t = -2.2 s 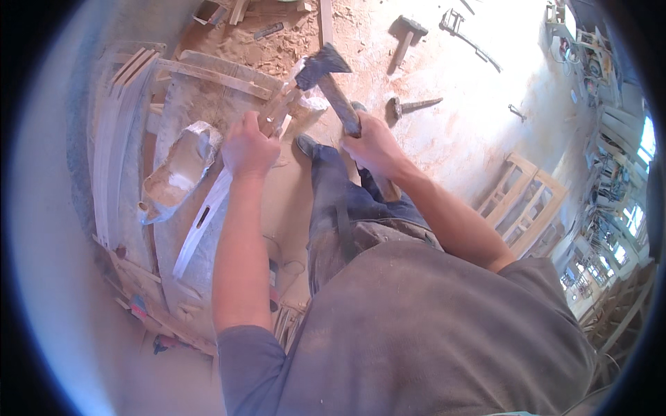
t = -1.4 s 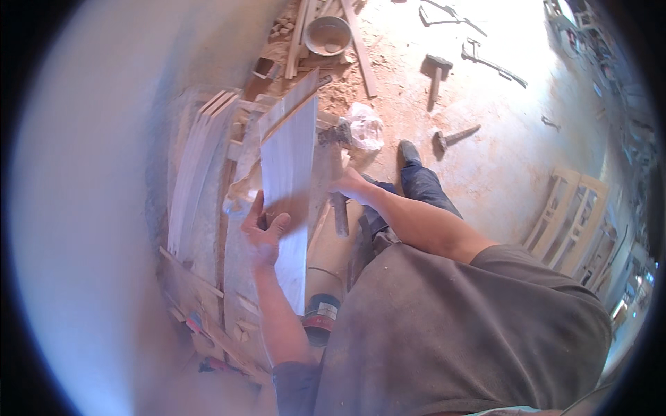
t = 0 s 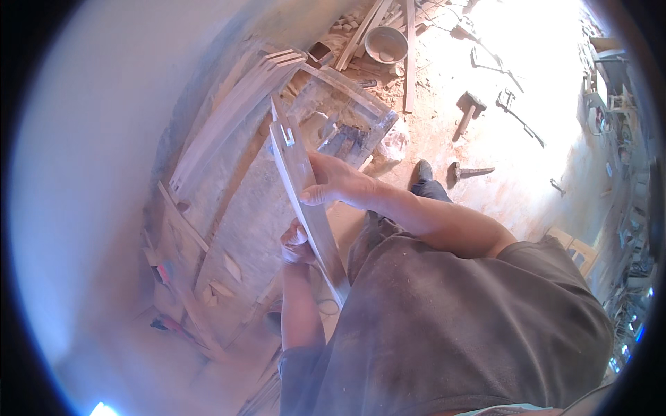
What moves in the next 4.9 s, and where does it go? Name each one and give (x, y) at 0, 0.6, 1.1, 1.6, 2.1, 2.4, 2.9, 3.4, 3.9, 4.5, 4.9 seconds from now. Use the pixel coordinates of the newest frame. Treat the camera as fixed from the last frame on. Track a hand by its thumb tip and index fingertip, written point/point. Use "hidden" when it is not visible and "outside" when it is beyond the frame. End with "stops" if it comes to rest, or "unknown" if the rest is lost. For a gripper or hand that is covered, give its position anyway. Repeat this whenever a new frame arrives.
hatchet with wooden handle: (339, 149) (339, 149) (339, 149) (339, 149) (339, 149) (339, 149) (339, 149) (339, 149) (339, 149) (339, 149) (310, 177)
wooden board with mitred, slotted ends: (308, 208) (336, 212) (347, 236) (306, 289) (271, 282) (271, 285) (266, 284) (262, 252) stops
left hand: (290, 229)/(316, 216) (351, 253)/(347, 221) (382, 278)/(360, 253) (332, 252)/(299, 229) (278, 296)/(260, 280) (277, 302)/(267, 288) (268, 301)/(262, 285) (249, 293)/(247, 274) stops
right hand: (298, 199)/(287, 157) (320, 193)/(336, 143) (325, 209)/(331, 157) (304, 203)/(301, 202) (257, 194)/(261, 188) (253, 206)/(262, 197) (265, 235)/(270, 231) (296, 214)/(300, 188) (296, 214)/(289, 190) (307, 220)/(281, 203) (326, 187)/(348, 161)

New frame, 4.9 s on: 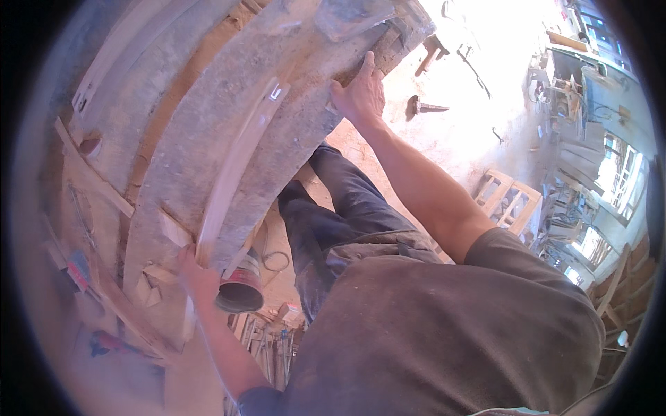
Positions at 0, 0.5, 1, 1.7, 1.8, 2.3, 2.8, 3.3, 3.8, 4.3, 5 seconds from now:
hatchet with wooden handle: (375, 52) (428, 91) (447, 93) (459, 74) (452, 71) (439, 50) (471, 51) (462, 54) (435, 58) (452, 51) (438, 53)
wooden board with mitred, slotted ends: (221, 198) (263, 164) (350, 68) (383, 50) (389, 47) (401, 43) stops
left hand: (204, 266)/(193, 244) (248, 206)/(236, 184) (339, 102)/(329, 61) (384, 60)/(381, 35) (397, 53)/(392, 33) (413, 48)/(407, 33) stops
right hand: (339, 86)/(378, 57) (422, 136)/(425, 130) (461, 120)/(459, 119) (465, 82)/(465, 86) (463, 78)/(464, 83) (461, 62)/(461, 65) (471, 55)/(471, 59) (468, 63)/(470, 65) (461, 72)/(462, 71) (464, 67)/(466, 69) (459, 73)/(461, 73)

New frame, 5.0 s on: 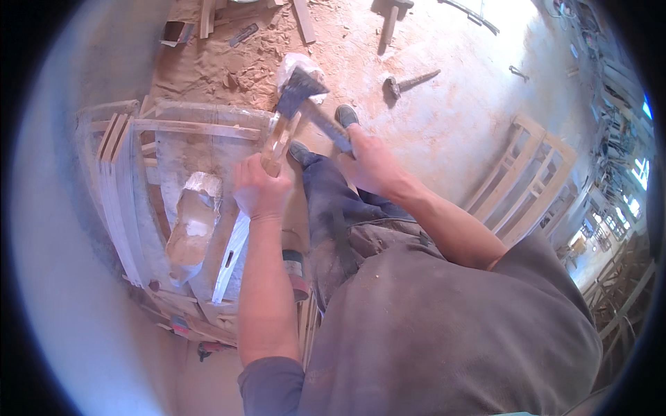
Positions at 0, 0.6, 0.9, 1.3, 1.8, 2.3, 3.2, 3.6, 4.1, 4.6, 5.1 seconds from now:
hatchet with wooden handle: (321, 120) (323, 123) (323, 120) (333, 117) (346, 100) (332, 116) (280, 157) (240, 167) stops
wooden board with mitred, slotted ends: (253, 192) (249, 193) (250, 197) (252, 197) (250, 195) (250, 198) (234, 240) (245, 326) (295, 370) (300, 377) (282, 365)
left hand: (274, 161)/(261, 155) (279, 158)/(262, 154) (279, 160)/(263, 155) (274, 160)/(261, 163) (273, 161)/(261, 164) (275, 159)/(259, 160) (239, 262)/(205, 241) (256, 326)/(230, 301) (303, 354)/(285, 337) (308, 357)/(297, 334) (295, 346)/(293, 325)
right hand: (344, 155)/(354, 144) (340, 159)/(351, 149) (343, 155)/(351, 147) (357, 138)/(363, 128) (351, 146)/(360, 135) (349, 158)/(356, 148) (272, 196)/(275, 191) (249, 303)/(216, 273) (292, 370)/(256, 362) (301, 380)/(274, 399) (279, 366)/(250, 383)

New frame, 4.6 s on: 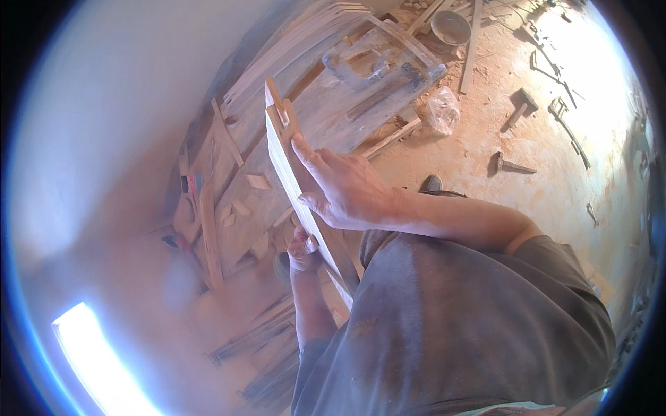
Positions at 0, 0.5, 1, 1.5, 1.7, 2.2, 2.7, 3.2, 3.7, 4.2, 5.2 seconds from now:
wooden board with mitred, slotted ends: (307, 203) (284, 214) (271, 205) (264, 206) (271, 214) (231, 229) (216, 223) (215, 222) stops
left hand: (309, 239)/(318, 218) (292, 243)/(310, 230) (270, 193)/(272, 180) (268, 214)/(250, 189) (271, 215)/(253, 190) (237, 210)/(226, 198) (225, 227)/(218, 215) (227, 229)/(217, 220) (228, 229)/(217, 220) (244, 219)/(229, 211) (274, 80)/(287, 83)
right hand: (310, 199)/(301, 129) (281, 207)/(254, 162) (271, 170)/(283, 143) (284, 151)/(289, 143) (291, 149)/(295, 145) (317, 165)/(321, 166) (306, 194)/(315, 189) (317, 210)/(328, 198) (348, 222)/(360, 209) (358, 221)/(365, 209) (421, 245)/(429, 240)

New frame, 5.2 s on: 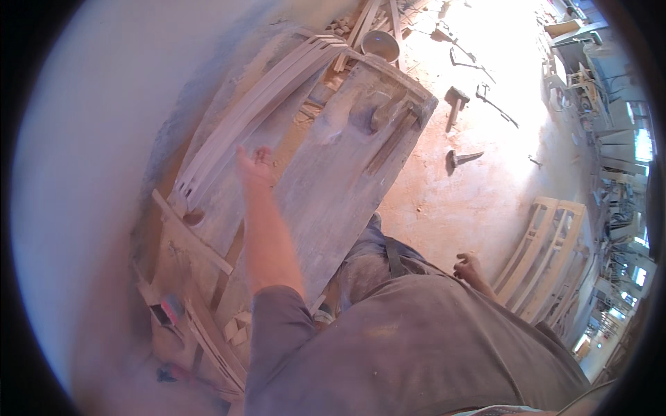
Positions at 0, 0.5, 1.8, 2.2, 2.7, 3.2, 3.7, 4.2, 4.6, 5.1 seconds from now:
wooden board with mitred, slotted ends: (250, 114) (263, 115) (200, 187) (342, 237) (341, 247) stops
thin glue brush: hidden (401, 118) (384, 114) (375, 124) (382, 116) (395, 118) (400, 166) (393, 177) (384, 184) (394, 175)
left hand: (238, 148)/(252, 149) (229, 133)/(237, 139) (231, 239)/(199, 228) (336, 262)/(321, 252) (333, 261)/(325, 254) (329, 262)/(325, 254) (335, 259)/(325, 248) stops
right hand: (457, 265)/(457, 256) (445, 241)/(447, 232) (401, 125)/(390, 121) (388, 129)/(380, 130) (394, 111)/(396, 116) (419, 115)/(421, 116) (425, 156)/(424, 157) (410, 164)/(413, 166) (395, 168)/(402, 170) (401, 158)/(406, 161)

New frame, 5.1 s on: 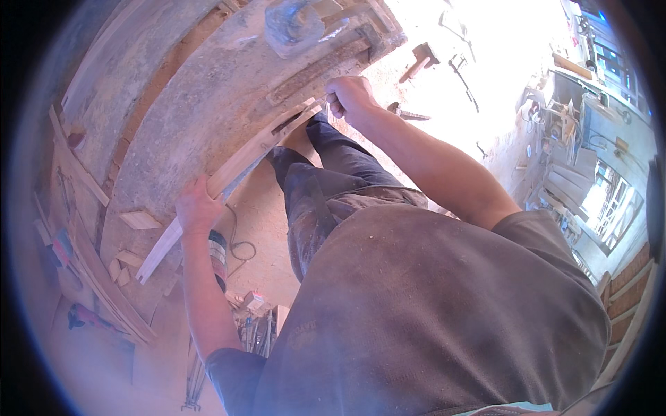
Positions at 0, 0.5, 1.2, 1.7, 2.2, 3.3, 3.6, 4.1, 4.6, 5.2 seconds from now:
thin glue brush: (314, 106) (315, 110) (311, 111) (352, 32) (307, 23) (353, 33) (360, 56) (326, 98) (312, 106) (295, 115)
right hand: (326, 87)/(331, 91) (332, 103)/(327, 107) (330, 105)/(319, 105) (374, 40)/(363, 31) (318, 35)/(306, 37) (373, 35)/(369, 37) (379, 57)/(369, 54) (335, 96)/(326, 93) (326, 101)/(315, 99) (313, 105)/(303, 104)

